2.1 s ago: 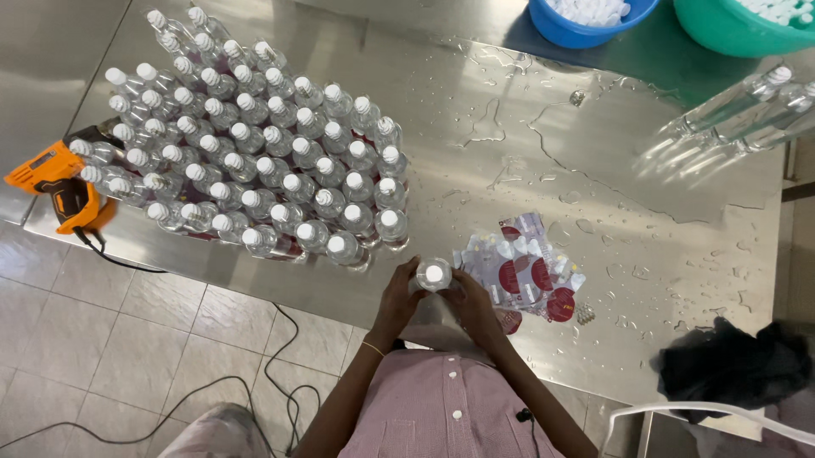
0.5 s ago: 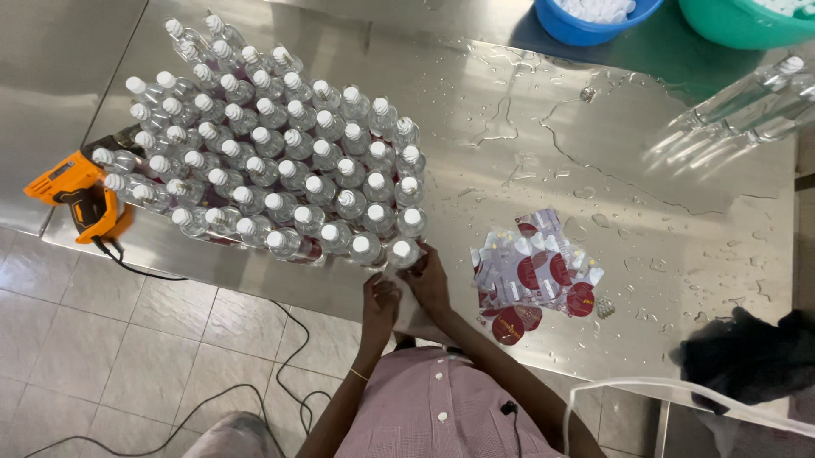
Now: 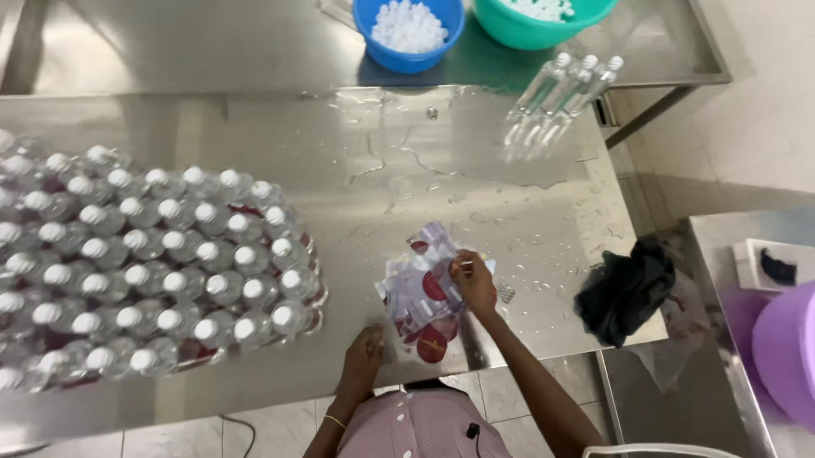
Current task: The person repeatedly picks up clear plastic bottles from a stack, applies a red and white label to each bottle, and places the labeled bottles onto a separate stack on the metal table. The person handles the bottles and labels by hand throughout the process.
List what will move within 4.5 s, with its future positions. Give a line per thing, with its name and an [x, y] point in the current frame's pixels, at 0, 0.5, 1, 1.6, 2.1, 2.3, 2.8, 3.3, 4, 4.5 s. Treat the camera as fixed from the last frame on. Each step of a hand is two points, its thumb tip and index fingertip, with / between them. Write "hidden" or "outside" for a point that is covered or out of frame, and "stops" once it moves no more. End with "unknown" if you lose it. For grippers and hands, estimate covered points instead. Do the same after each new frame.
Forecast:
clear bottle with white cap: [540, 87] [540, 87] [521, 100] [373, 292] [350, 318] stops
red and white label sleeve: hidden hidden hidden hidden hidden hidden hidden hidden [444, 293] [428, 282]
left hand: [383, 339]/[383, 326] [427, 329]/[404, 302] [434, 329]/[419, 300] [377, 325]/[355, 305] [360, 319]/[341, 295] [361, 334]/[333, 299] [238, 334]/[223, 312] [371, 399]/[385, 380] [418, 378]/[430, 365] [419, 313]/[404, 280]
right hand: [451, 263]/[458, 252] [543, 120]/[562, 105] [513, 98]/[537, 83] [372, 311]/[374, 270] [373, 314]/[359, 288] [305, 298]/[287, 265] [292, 304]/[265, 273] [417, 322]/[421, 302] [432, 300]/[439, 286] [447, 291]/[434, 287]

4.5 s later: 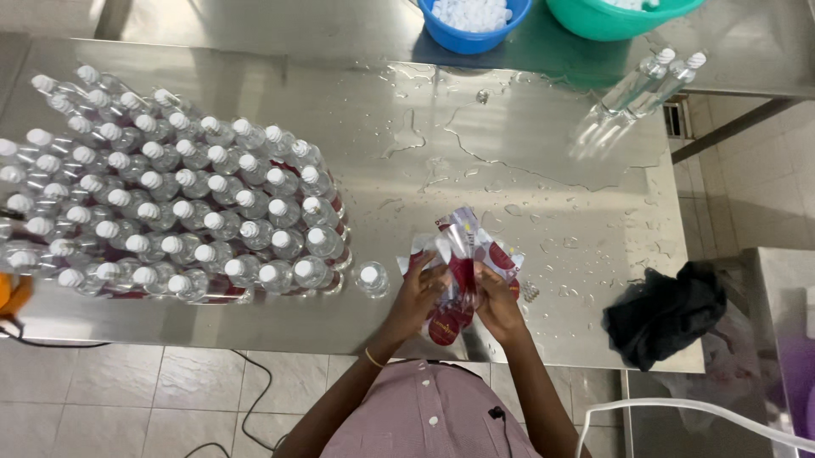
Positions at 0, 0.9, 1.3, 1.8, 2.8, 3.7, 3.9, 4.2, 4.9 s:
red and white label sleeve: [458, 258] [364, 246] [354, 244] [336, 230] [347, 240] [364, 258] [364, 256] [369, 269] [376, 279]
left hand: [443, 286]/[434, 252] [386, 267]/[345, 224] [355, 258]/[334, 224] [332, 253]/[339, 229] [344, 255]/[333, 236] [375, 285]/[343, 243] [364, 277]/[343, 242] [364, 289]/[350, 249] [384, 291]/[358, 250]
right hand: [476, 272]/[464, 266] [387, 258]/[387, 240] [377, 252]/[369, 235] [348, 263]/[361, 226] [377, 250]/[372, 239] [389, 268]/[383, 257] [393, 267]/[386, 254] [392, 276]/[387, 265] [382, 298]/[393, 280]

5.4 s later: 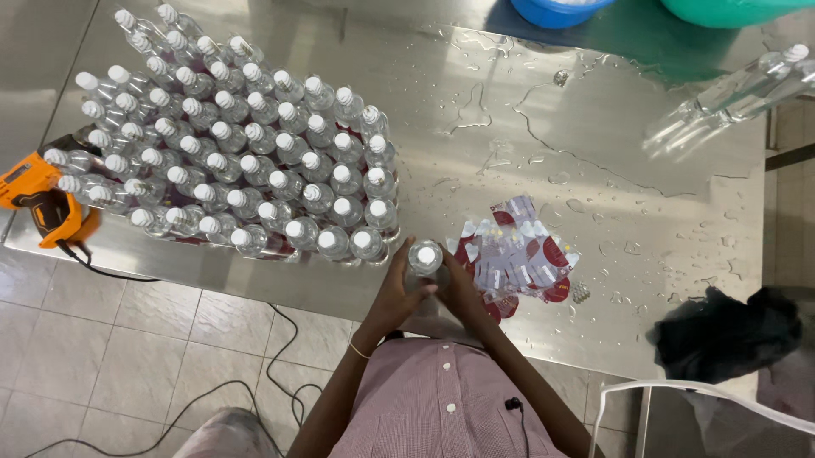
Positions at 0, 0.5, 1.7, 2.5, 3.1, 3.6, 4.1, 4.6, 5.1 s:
clear bottle with white cap: [425, 260] [422, 258] [427, 188] [408, 154] stops
clear bottle with white cap: [746, 81] [746, 81] [746, 81] [746, 81] [722, 114] [645, 227] [603, 248] [427, 299] [439, 306]
clear bottle with white cap: [773, 92] [773, 92] [773, 92] [787, 101] [738, 131] [672, 249] [661, 278] stops
red and white label sleeve: [425, 265] [422, 263] [427, 197] [408, 163] stops
left hand: [439, 289]/[410, 238] [425, 270]/[413, 237] [429, 291]/[407, 278] [515, 275]/[503, 261] [721, 132]/[726, 88] [646, 248]/[640, 213] [610, 277]/[604, 223] [439, 319]/[426, 274] [448, 325]/[442, 281]
right hand: [421, 283]/[433, 243] [419, 275]/[430, 241] [422, 203]/[432, 179] [758, 116]/outside [706, 142]/[739, 126] [642, 255]/[669, 235] [667, 305]/[706, 307] [495, 300]/[505, 285] [501, 277]/[514, 260]

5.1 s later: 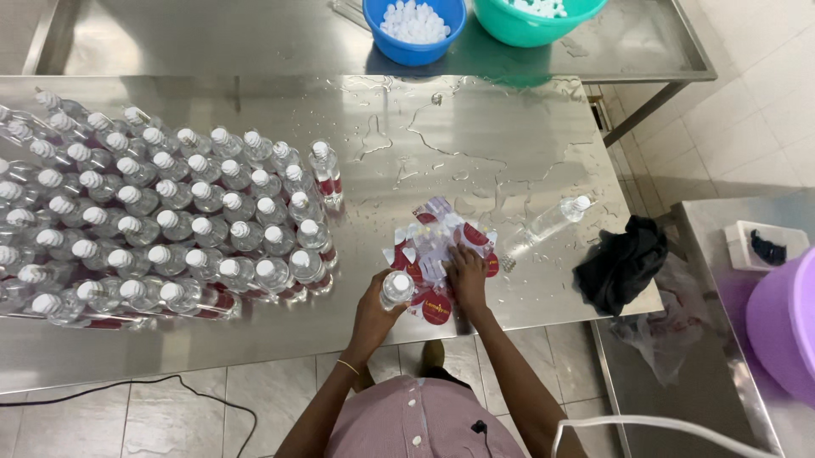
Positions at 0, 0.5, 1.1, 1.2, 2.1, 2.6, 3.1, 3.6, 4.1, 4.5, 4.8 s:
red and white label sleeve: [452, 254] [457, 243] [485, 235] [484, 236] [406, 247] [401, 249] [396, 249] [401, 252] [398, 264] stops
left hand: [409, 305]/[392, 269] [386, 307]/[357, 278] [482, 283]/[442, 253] [486, 268]/[432, 237] [424, 258]/[374, 218] [394, 267]/[381, 254] [382, 264]/[379, 254] [384, 267]/[381, 257] [405, 290]/[393, 269] [401, 286]/[400, 275] [406, 295]/[394, 280]
right hand: [443, 262]/[449, 246] [461, 258]/[463, 250] [491, 233]/[491, 226] [492, 235]/[492, 228] [425, 254]/[422, 232] [417, 250]/[407, 232] [424, 252]/[411, 236] [427, 254]/[414, 240] [424, 289]/[413, 254] [411, 293]/[413, 255] [421, 277]/[415, 265]

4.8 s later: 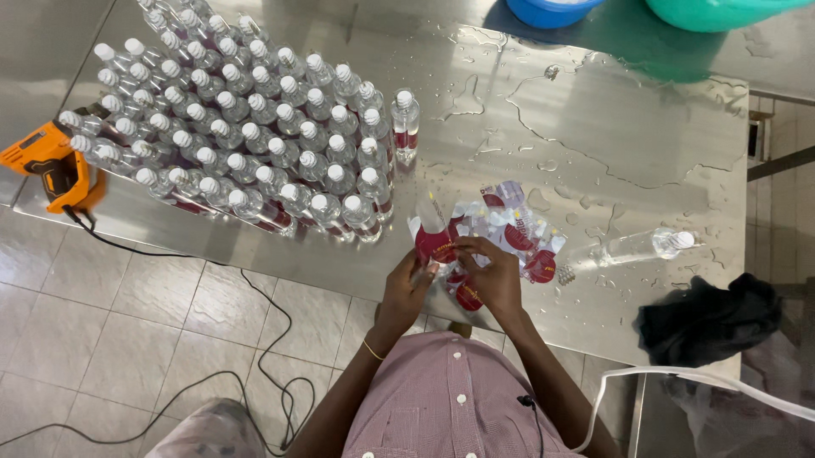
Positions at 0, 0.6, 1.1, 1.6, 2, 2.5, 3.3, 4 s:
clear bottle with white cap: [438, 270] [440, 264] [440, 263] [438, 265] [437, 263] [412, 259] [283, 229] [283, 230]
red and white label sleeve: [436, 237] [442, 255] [442, 261] [440, 270] [441, 269] [415, 266] [297, 235] [295, 236]
left hand: [434, 268]/[429, 250] [449, 268]/[433, 241] [450, 279]/[431, 239] [434, 282]/[429, 244] [436, 281]/[428, 244] [406, 282]/[397, 249] [313, 252]/[281, 252] [504, 257]/[509, 242]
right hand: [456, 256]/[454, 243] [442, 267]/[463, 223] [442, 283]/[458, 246] [433, 284]/[439, 256] [426, 283]/[435, 254] [409, 278]/[418, 250] [500, 262]/[500, 250] [613, 243]/[653, 242]

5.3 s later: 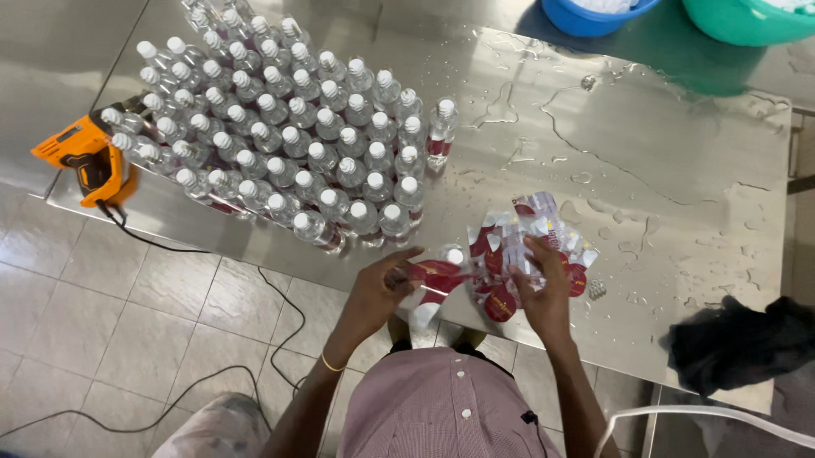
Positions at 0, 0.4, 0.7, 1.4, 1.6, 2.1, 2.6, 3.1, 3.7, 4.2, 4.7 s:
red and white label sleeve: [433, 282] [463, 271] [455, 259] [465, 213] [464, 211] [486, 209] [479, 238] [466, 249] [453, 265] [449, 268] [446, 267]
left hand: [415, 289]/[424, 249] [450, 277]/[455, 230] [454, 282]/[426, 220] [483, 221]/[453, 220] [489, 228]/[449, 187] [463, 274]/[446, 241] [459, 267]/[435, 236] [464, 285]/[439, 230] [447, 276]/[433, 247] [455, 280]/[440, 240] [445, 269]/[437, 238]
right hand: [509, 269]/[525, 243] [467, 273]/[465, 248] [480, 258]/[487, 232] [476, 233]/[500, 201] [484, 228]/[499, 200] [497, 228]/[504, 209] [492, 254]/[497, 232] [473, 265]/[474, 263] [448, 280]/[463, 261] [439, 280]/[447, 245] [439, 278]/[450, 245]

